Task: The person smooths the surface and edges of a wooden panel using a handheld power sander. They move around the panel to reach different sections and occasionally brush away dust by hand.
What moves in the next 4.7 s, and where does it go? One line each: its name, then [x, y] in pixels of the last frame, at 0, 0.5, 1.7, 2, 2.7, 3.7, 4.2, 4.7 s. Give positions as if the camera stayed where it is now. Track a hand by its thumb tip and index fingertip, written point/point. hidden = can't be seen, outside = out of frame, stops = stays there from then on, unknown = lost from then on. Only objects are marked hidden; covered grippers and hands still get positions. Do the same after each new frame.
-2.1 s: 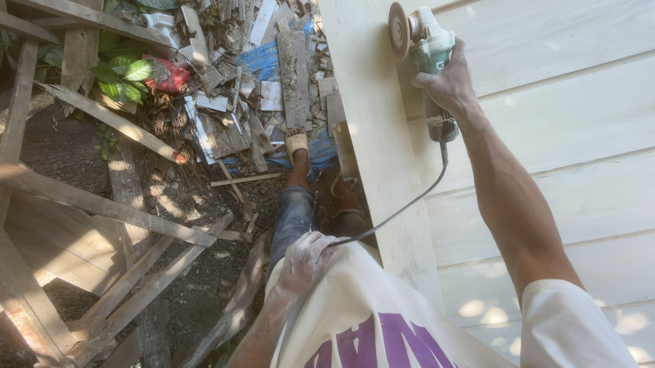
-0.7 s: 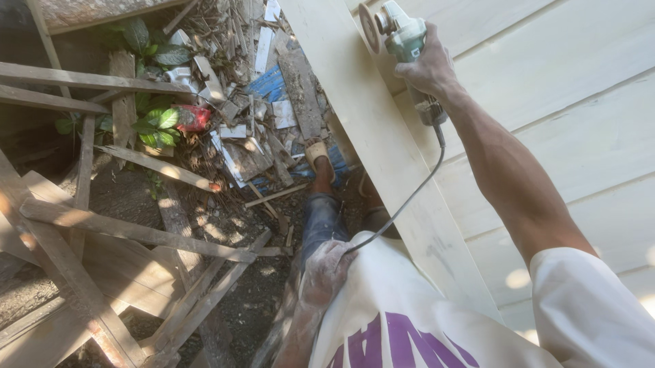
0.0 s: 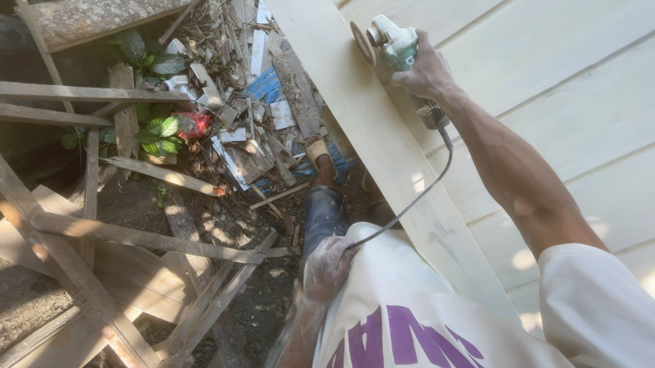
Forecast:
green and white corded power sander: [402, 54] [426, 76] [480, 190] [482, 224] [554, 298] outside outside outside
left hand: [353, 248]/[351, 243] [370, 252]/[367, 247] outside outside outside outside outside outside
right hand: [396, 83]/[413, 32] [422, 104]/[439, 55] [474, 217]/[493, 171] [480, 244]/[505, 199] [551, 324]/[575, 279] outside outside outside

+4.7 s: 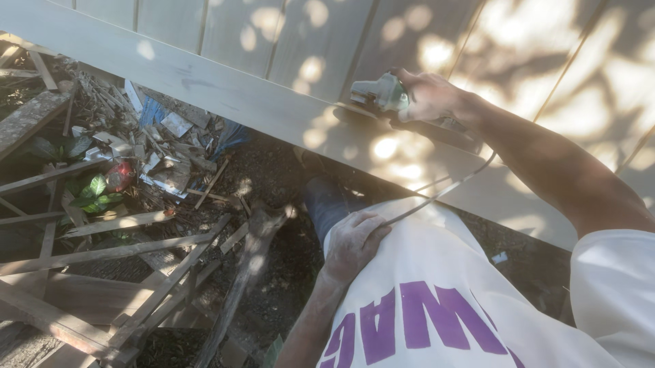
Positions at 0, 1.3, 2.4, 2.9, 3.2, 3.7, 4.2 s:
green and white corded power sander: [394, 96] [577, 177] outside outside outside outside outside
left hand: [389, 231]/[384, 224] [612, 354]/[603, 343] outside outside outside outside outside
right hand: [400, 125]/[388, 77] [581, 203]/[560, 154] outside outside outside outside outside

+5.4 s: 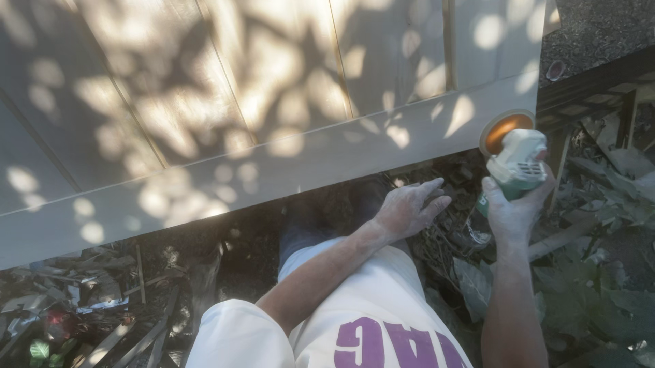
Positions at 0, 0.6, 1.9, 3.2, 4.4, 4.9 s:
green and white corded power sander: [515, 174] [321, 188] [473, 167] [438, 194] [260, 213] [445, 179]
left hand: [439, 199]/[434, 174] [325, 205]/[333, 194] [477, 179]/[452, 176] [448, 209]/[428, 203] [257, 231]/[275, 213] [455, 196]/[440, 188]
right hand: [489, 185]/[545, 162] [321, 213]/[344, 169] [447, 178]/[486, 167] [418, 209]/[457, 191] [256, 236]/[277, 208] [426, 194]/[464, 186]

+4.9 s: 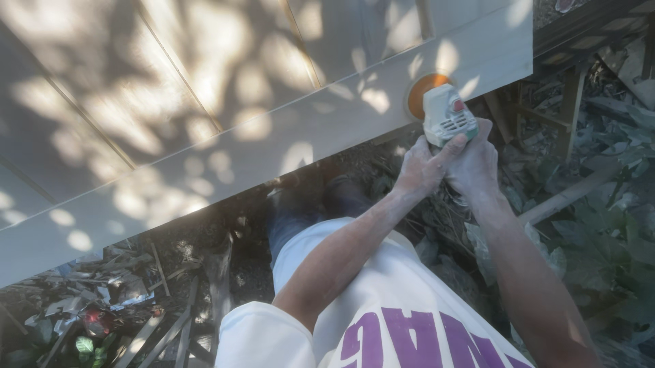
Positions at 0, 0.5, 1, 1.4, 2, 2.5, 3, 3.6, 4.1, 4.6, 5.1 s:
green and white corded power sander: [448, 123] [479, 92] [187, 215] [93, 238] [419, 102] [465, 117] [73, 230] outside [148, 179] [286, 149] [268, 183]
left hand: [461, 139]/[443, 135] [496, 108]/[452, 117] [182, 229]/[201, 213] [92, 253]/[122, 232] [420, 123]/[403, 129] [313, 141]/[285, 105] [48, 255]/[46, 248] outside/[10, 241] [130, 204]/[160, 193] [208, 178]/[195, 148] [126, 208]/[85, 180]
right hand: [429, 143]/[470, 127] [455, 111]/[492, 101] [181, 234]/[203, 206] [98, 263]/[114, 230] [396, 124]/[441, 107] [417, 105]/[441, 76] [78, 250]/[88, 216] outside [160, 186]/[180, 179] [265, 164]/[300, 146] [245, 194]/[282, 185]

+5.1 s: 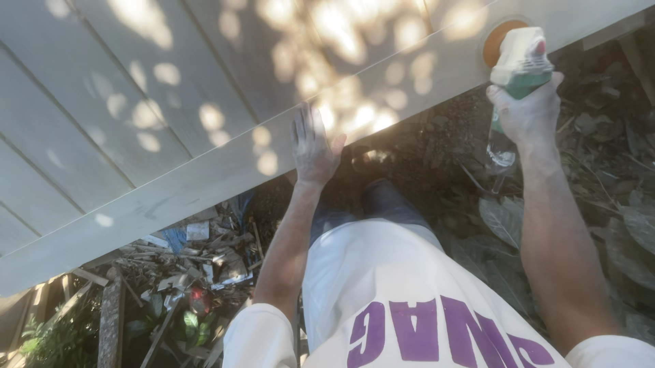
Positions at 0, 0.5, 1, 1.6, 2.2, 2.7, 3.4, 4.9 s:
green and white corded power sander: [521, 75] [226, 195] [218, 212] [442, 101] [367, 147] [187, 249] [138, 274] [146, 275]
left hand: [344, 138]/[312, 108] [237, 210]/[254, 202] [221, 224]/[238, 210] [454, 115]/[438, 127] [370, 163]/[377, 161] [184, 263]/[204, 245] [133, 287]/[159, 267] [136, 287]/[162, 271]
right hand: [490, 94]/[533, 77] [230, 215]/[246, 193] [231, 231]/[238, 211] [436, 124]/[463, 112] [364, 160]/[393, 146] [191, 273]/[202, 243] [155, 288]/[157, 265] [148, 293]/[159, 264]

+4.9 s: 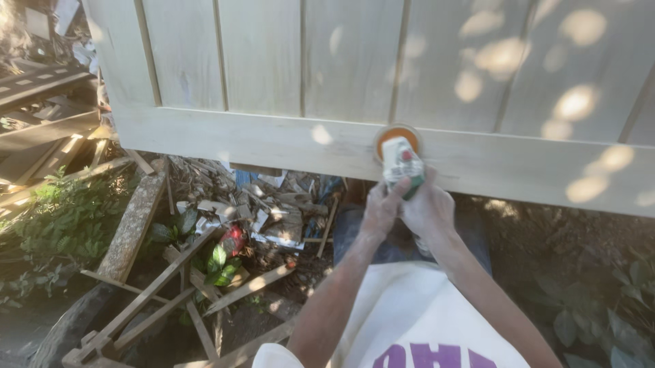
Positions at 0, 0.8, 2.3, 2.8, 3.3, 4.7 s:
green and white corded power sander: [403, 169] [289, 140] [595, 173] [246, 147] [244, 160] [570, 168]
left hand: [405, 175]/[407, 175] [283, 150]/[300, 151] [397, 147]/[360, 126] [242, 162]/[263, 166] [240, 169]/[259, 168] [387, 166]/[364, 135]
right hand: [392, 189]/[425, 165] [290, 165]/[310, 146] [560, 179]/[611, 167] [244, 167]/[267, 154] [243, 180]/[264, 163] [539, 175]/[587, 169]

